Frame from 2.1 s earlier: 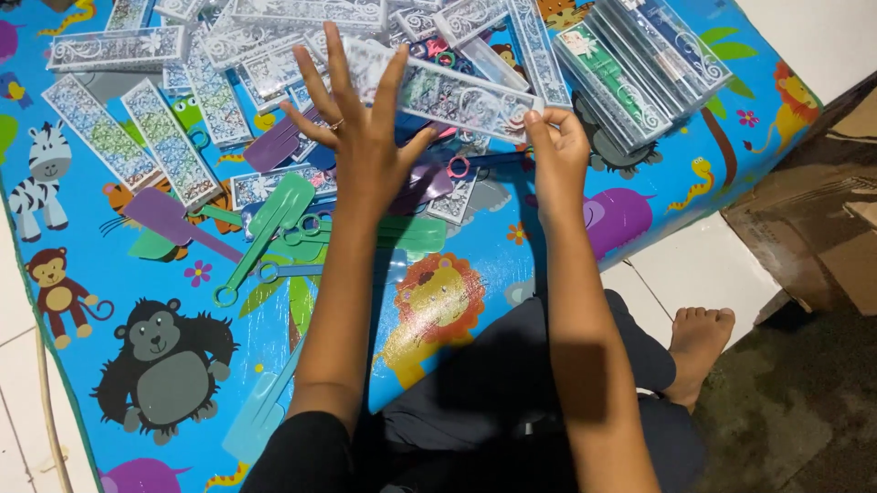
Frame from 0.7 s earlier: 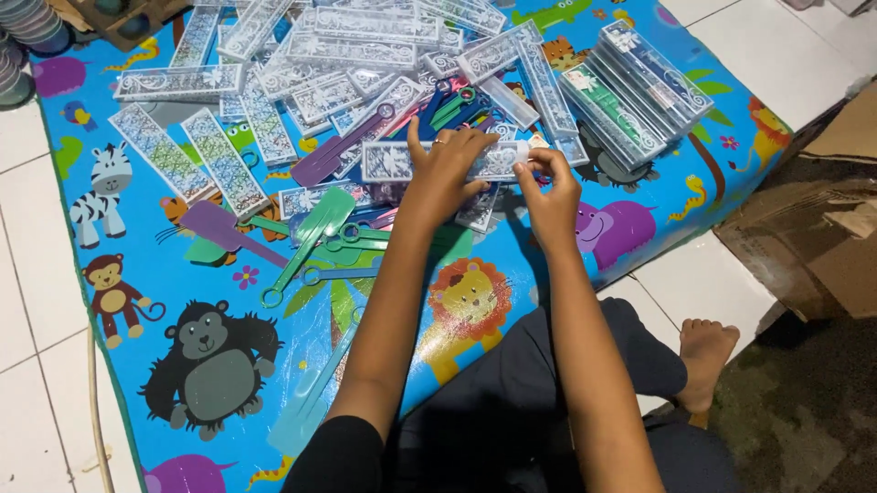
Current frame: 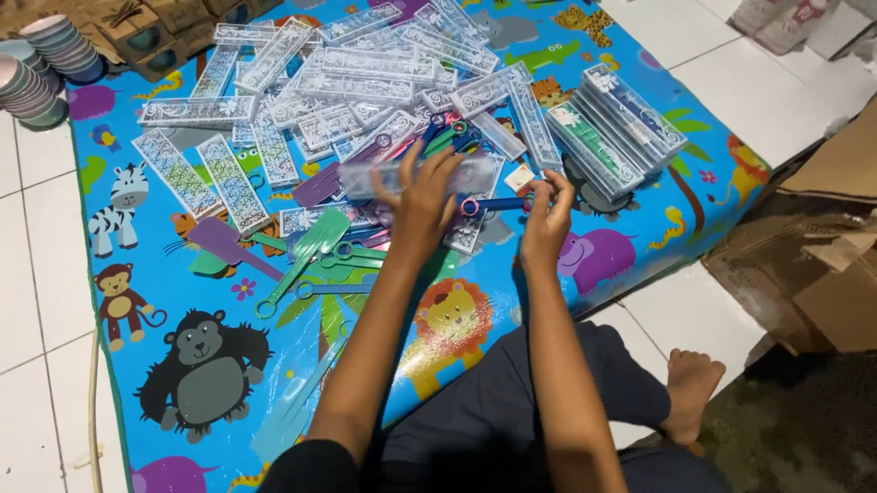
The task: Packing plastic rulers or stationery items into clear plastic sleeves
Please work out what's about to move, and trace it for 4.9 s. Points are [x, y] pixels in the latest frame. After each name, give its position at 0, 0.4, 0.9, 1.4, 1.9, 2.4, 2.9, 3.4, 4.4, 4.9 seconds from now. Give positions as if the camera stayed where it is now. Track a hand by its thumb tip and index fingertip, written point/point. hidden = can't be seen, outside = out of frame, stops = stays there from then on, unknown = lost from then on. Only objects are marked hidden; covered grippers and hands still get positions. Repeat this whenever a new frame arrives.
clear plastic box with white floral print: [419, 178] [388, 206] [395, 200] [383, 205] [395, 201] [359, 157] [347, 169] [333, 165] [362, 163] [378, 155]
purple plastic spatula: [367, 215] [367, 215] [367, 215] [367, 215] [367, 215] [367, 215] [367, 215] [405, 180] [521, 128] [506, 134]
left hand: [451, 196]/[461, 156] [427, 214]/[429, 193] [433, 213]/[434, 190] [424, 217]/[426, 197] [436, 211]/[437, 194] [400, 162]/[393, 126] [384, 169]/[372, 142] [376, 165]/[373, 137] [403, 166]/[400, 134] [416, 166]/[420, 127]
right hand: [541, 184]/[544, 173] [532, 186]/[540, 175] [497, 203]/[502, 187] [467, 221]/[482, 188] [467, 219]/[485, 182] [501, 194]/[506, 180] [501, 149]/[500, 140] [415, 214]/[408, 201] [525, 151]/[542, 147] [517, 157]/[528, 158]

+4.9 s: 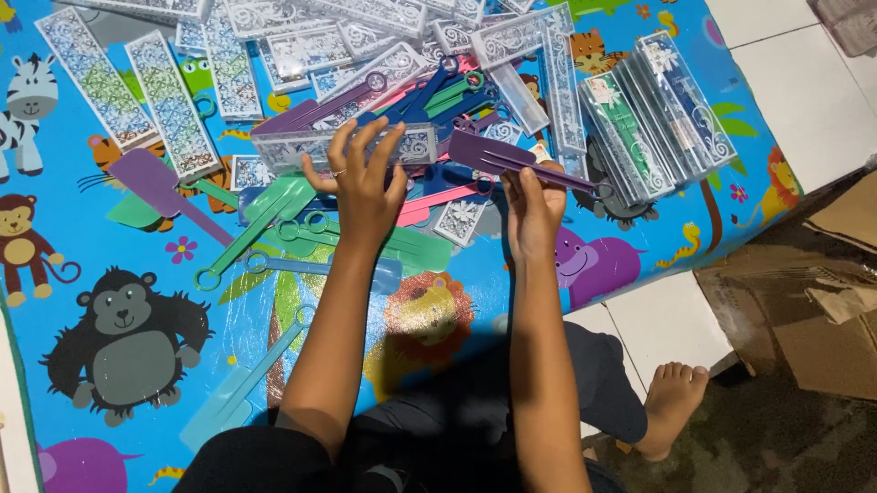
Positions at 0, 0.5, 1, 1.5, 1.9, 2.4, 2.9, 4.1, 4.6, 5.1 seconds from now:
clear plastic box with white floral print: [345, 148] [347, 148] [351, 151] [362, 148] [363, 150] [364, 151] [364, 151] [371, 152] stops
purple plastic spatula: [523, 164] [518, 164] [519, 166] [520, 164] [520, 164] [521, 164] [523, 168] [510, 170] [497, 170] [499, 163]
left hand: [397, 165]/[408, 123] [399, 165]/[411, 125] [403, 168]/[418, 131] [410, 167]/[423, 133] [411, 168]/[427, 133] [414, 170]/[429, 135] stops
right hand: [526, 171]/[538, 174] [516, 171]/[532, 173] [516, 171]/[531, 174] [520, 171]/[532, 171] [524, 173]/[535, 172] [525, 173]/[537, 173] [520, 172]/[534, 172] [513, 174]/[525, 174] [500, 176]/[510, 179] [534, 168]/[545, 159]

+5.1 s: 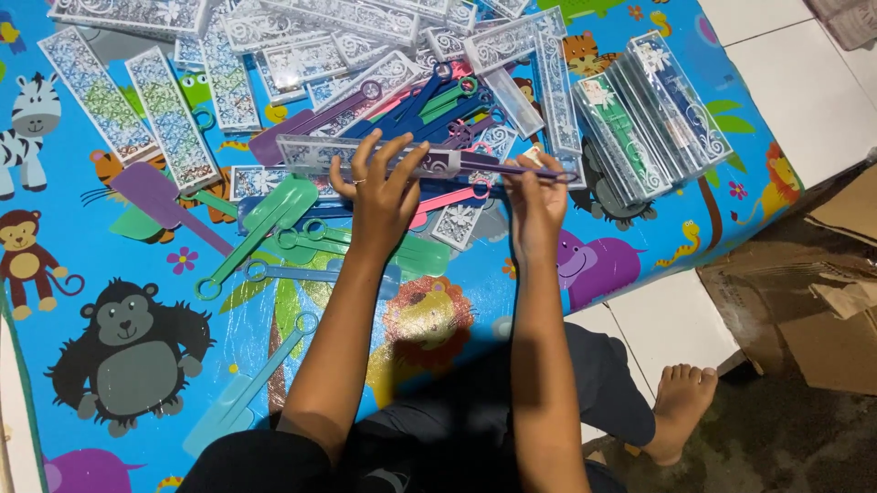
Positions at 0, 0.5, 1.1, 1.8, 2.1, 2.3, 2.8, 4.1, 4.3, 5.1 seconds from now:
clear plastic box with white floral print: [369, 157] [363, 157] [372, 159] [375, 159] [372, 159] [372, 158] [373, 157] [383, 160] stops
purple plastic spatula: [493, 166] [491, 162] [458, 167] [437, 164] [438, 164] [431, 164] [418, 163] [383, 163] stops
right hand: [528, 170]/[539, 161] [559, 173]/[562, 173] [521, 174]/[526, 176] [512, 173]/[518, 168] [520, 173]/[522, 169] [514, 173]/[517, 170] [497, 175]/[505, 175] [474, 176]/[476, 172] stops

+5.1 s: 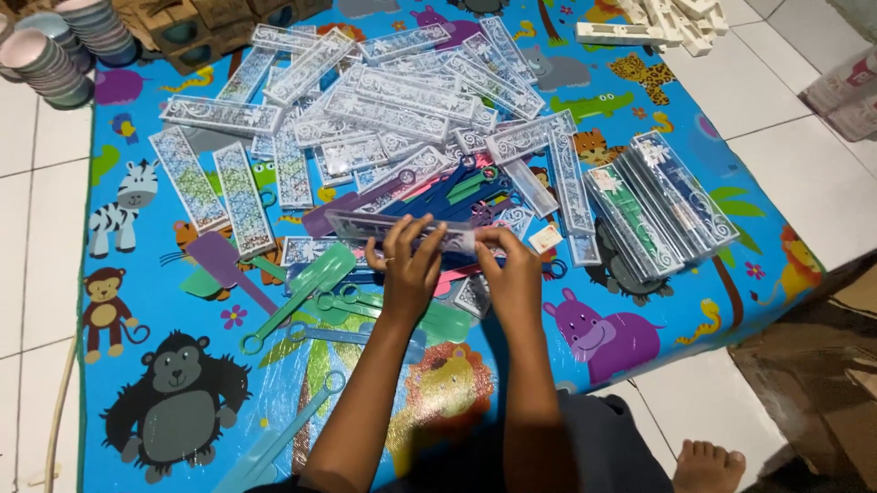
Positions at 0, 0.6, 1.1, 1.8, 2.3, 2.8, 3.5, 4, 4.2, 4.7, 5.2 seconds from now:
clear plastic box with white floral print: [401, 233] [404, 231] [401, 231] [407, 230] [411, 235] [459, 169] [449, 201] [436, 222] [425, 220] [415, 218] [418, 223]
purple plastic spatula: [401, 234] [404, 232] [401, 232] [407, 231] [411, 237] [455, 166] [445, 201] [433, 223] [424, 222] [414, 220] [418, 226]
left hand: [439, 246]/[446, 225] [441, 243]/[448, 221] [440, 243]/[448, 220] [443, 247]/[452, 225] [447, 249]/[444, 227] [434, 245]/[382, 211] [415, 239]/[383, 203] [432, 239]/[393, 196] [434, 245]/[411, 208] stops
right hand: [478, 249]/[476, 240] [486, 241]/[475, 232] [465, 250]/[473, 229] [464, 249]/[470, 232] [471, 243]/[480, 238] [522, 228]/[522, 230] [513, 232]/[516, 231] [503, 199]/[509, 193] [481, 192]/[483, 186] [510, 178]/[511, 171] [563, 222]/[565, 222]

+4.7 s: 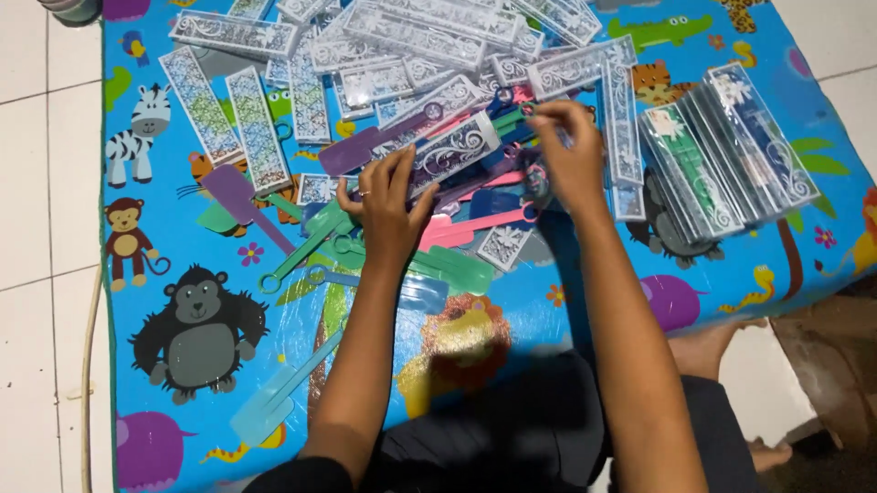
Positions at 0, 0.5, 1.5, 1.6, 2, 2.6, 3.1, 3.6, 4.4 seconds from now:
clear plastic box with white floral print: [422, 164] [423, 172] [433, 182] [433, 183] [434, 185] [437, 183] stops
purple plastic spatula: [421, 167] [423, 175] [432, 185] [431, 186] [433, 188] [436, 186] stops
left hand: [439, 182]/[414, 147] [438, 189]/[415, 153] [448, 197]/[429, 160] [449, 198]/[429, 161] [453, 202]/[432, 163] [457, 201]/[436, 160] stops
right hand: [534, 121]/[536, 112] [594, 175]/[596, 176] [587, 190]/[593, 189] [583, 194]/[592, 190] [586, 190]/[596, 188] [592, 186]/[591, 179] [588, 187]/[592, 177] [592, 182]/[590, 173] [601, 151]/[601, 146]

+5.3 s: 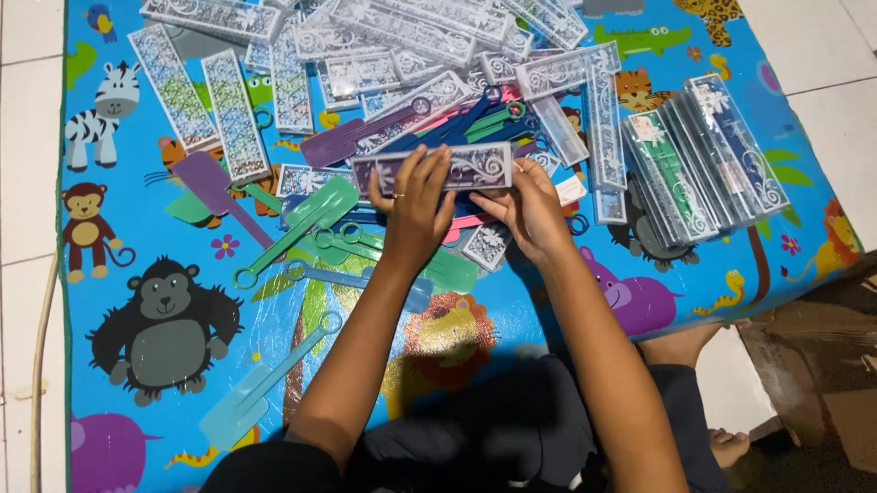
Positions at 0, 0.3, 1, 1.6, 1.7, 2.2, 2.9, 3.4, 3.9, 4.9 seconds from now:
clear plastic box with white floral print: [432, 170] [433, 168] [422, 180] [410, 175] stops
purple plastic spatula: [430, 171] [431, 170] [421, 181] [408, 177] stops
small cream paper card: [569, 190] [569, 190] [528, 153] [511, 163] [511, 163] [511, 161] [507, 159] [513, 170] [508, 172] [515, 162]
left hand: [455, 186]/[450, 154] [465, 192]/[464, 157] [466, 200]/[451, 162] [458, 188]/[445, 148] stops
right hand: [515, 166]/[513, 164] [510, 167]/[508, 162] [545, 151]/[545, 147] [524, 157]/[526, 153] [525, 157]/[525, 154] [530, 156]/[529, 152] [521, 156]/[522, 154] [526, 163]/[527, 166] [521, 164]/[520, 175] [524, 151]/[521, 148]

